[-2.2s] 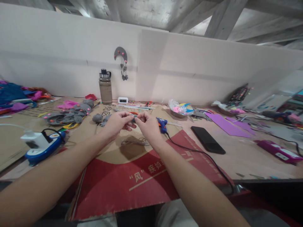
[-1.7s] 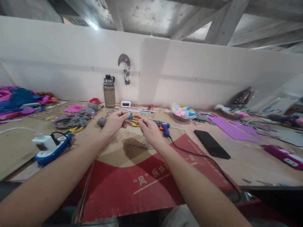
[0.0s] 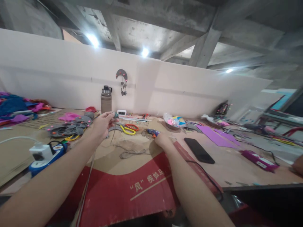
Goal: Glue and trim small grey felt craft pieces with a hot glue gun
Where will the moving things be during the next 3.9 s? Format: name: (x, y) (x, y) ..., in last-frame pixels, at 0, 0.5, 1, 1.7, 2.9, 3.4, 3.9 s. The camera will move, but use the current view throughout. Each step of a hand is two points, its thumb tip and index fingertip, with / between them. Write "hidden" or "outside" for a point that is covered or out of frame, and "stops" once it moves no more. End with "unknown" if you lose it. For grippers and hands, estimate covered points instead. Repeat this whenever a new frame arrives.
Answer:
blue hot glue gun: (153, 133) (151, 117) (146, 119) (137, 122) (137, 123) (142, 120) (144, 120)
left hand: (116, 114)/(115, 114) (121, 117)/(120, 117) (120, 116)/(119, 117) (121, 117)/(120, 118) (121, 116)/(120, 118) (118, 116)/(117, 117) (119, 116)/(118, 118)
right hand: (155, 138)/(155, 138) (149, 127)/(149, 122) unknown

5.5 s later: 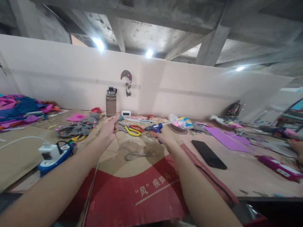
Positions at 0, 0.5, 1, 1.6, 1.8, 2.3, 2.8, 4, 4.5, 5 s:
blue hot glue gun: (156, 128) (160, 137) stops
small grey felt piece with teal bead and string: (121, 118) (128, 121) (130, 121) (133, 123) (133, 124) (134, 124) (135, 127) (134, 132) (137, 130) (138, 129)
left hand: (121, 116)/(120, 118) (127, 120)/(127, 119) (129, 120)/(130, 120) (132, 122)/(132, 123) (132, 123)/(133, 124) (134, 124)/(133, 125) (135, 126)/(134, 128) (134, 131)/(134, 132) (137, 129)/(136, 127) (130, 128)/(128, 129)
right hand: (154, 133)/(155, 133) (140, 126)/(143, 125) (134, 123)/(134, 123) (136, 123)/(135, 126) (136, 123)/(136, 127) (137, 124)/(137, 127) (137, 127)/(136, 127) (137, 132)/(135, 133) (141, 130)/(138, 132) (141, 129)/(139, 132)

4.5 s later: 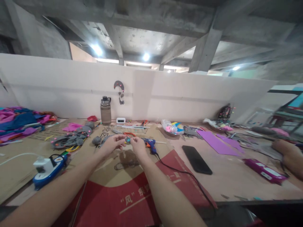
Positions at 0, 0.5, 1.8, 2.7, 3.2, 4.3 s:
left hand: (126, 140)/(127, 138) (121, 138)/(120, 139) (125, 145)/(123, 145) (127, 143)/(128, 143) (126, 142)/(126, 142) (127, 142)/(125, 142)

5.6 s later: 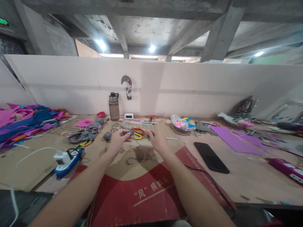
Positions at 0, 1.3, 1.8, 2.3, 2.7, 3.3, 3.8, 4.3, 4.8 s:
blue hot glue gun: hidden (147, 127) (145, 129) (144, 131) (144, 130) (148, 127) (157, 134) (161, 140) (161, 140)
right hand: (149, 131)/(148, 136) (146, 137)/(146, 132) (145, 137)/(144, 130) (144, 138)/(144, 132) (144, 138)/(144, 131) (147, 135)/(148, 132) (157, 139)/(158, 139) (131, 137)/(135, 130) (137, 134)/(136, 134)

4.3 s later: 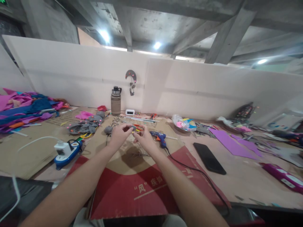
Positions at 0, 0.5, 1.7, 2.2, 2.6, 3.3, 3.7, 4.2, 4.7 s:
small grey felt piece with teal bead and string: (134, 129) (138, 131) (136, 131) (134, 130) (135, 131) (139, 134) (137, 135) (139, 133) (138, 133)
left hand: (133, 128)/(134, 127) (137, 131)/(137, 131) (136, 130)/(136, 131) (134, 129)/(133, 130) (135, 131)/(135, 131) (139, 134)/(138, 134) (138, 133)/(136, 135) (138, 132)/(138, 131) (138, 132)/(138, 132)
right hand: (133, 133)/(137, 126) (139, 130)/(138, 130) (138, 130)/(137, 132) (135, 130)/(135, 130) (136, 130)/(135, 131) (142, 132)/(141, 134) (139, 133)/(139, 135) (142, 131)/(141, 134) (141, 132)/(141, 133)

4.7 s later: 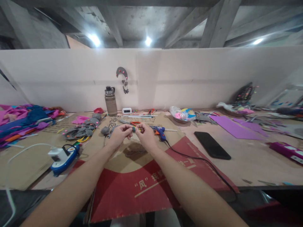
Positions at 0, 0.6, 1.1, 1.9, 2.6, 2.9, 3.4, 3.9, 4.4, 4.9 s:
blue hot glue gun: (160, 131) (160, 131) (160, 131) (160, 131) (158, 130) (157, 129) (153, 114) (143, 121) stops
small grey felt piece with teal bead and string: (134, 129) (134, 129) (134, 128) (134, 130) (130, 128) (129, 126) (124, 124) stops
left hand: (133, 129)/(133, 129) (134, 129)/(134, 127) (133, 128)/(133, 127) (132, 129)/(133, 129) (128, 127)/(127, 127) (127, 126)/(126, 127) (122, 123)/(121, 123) stops

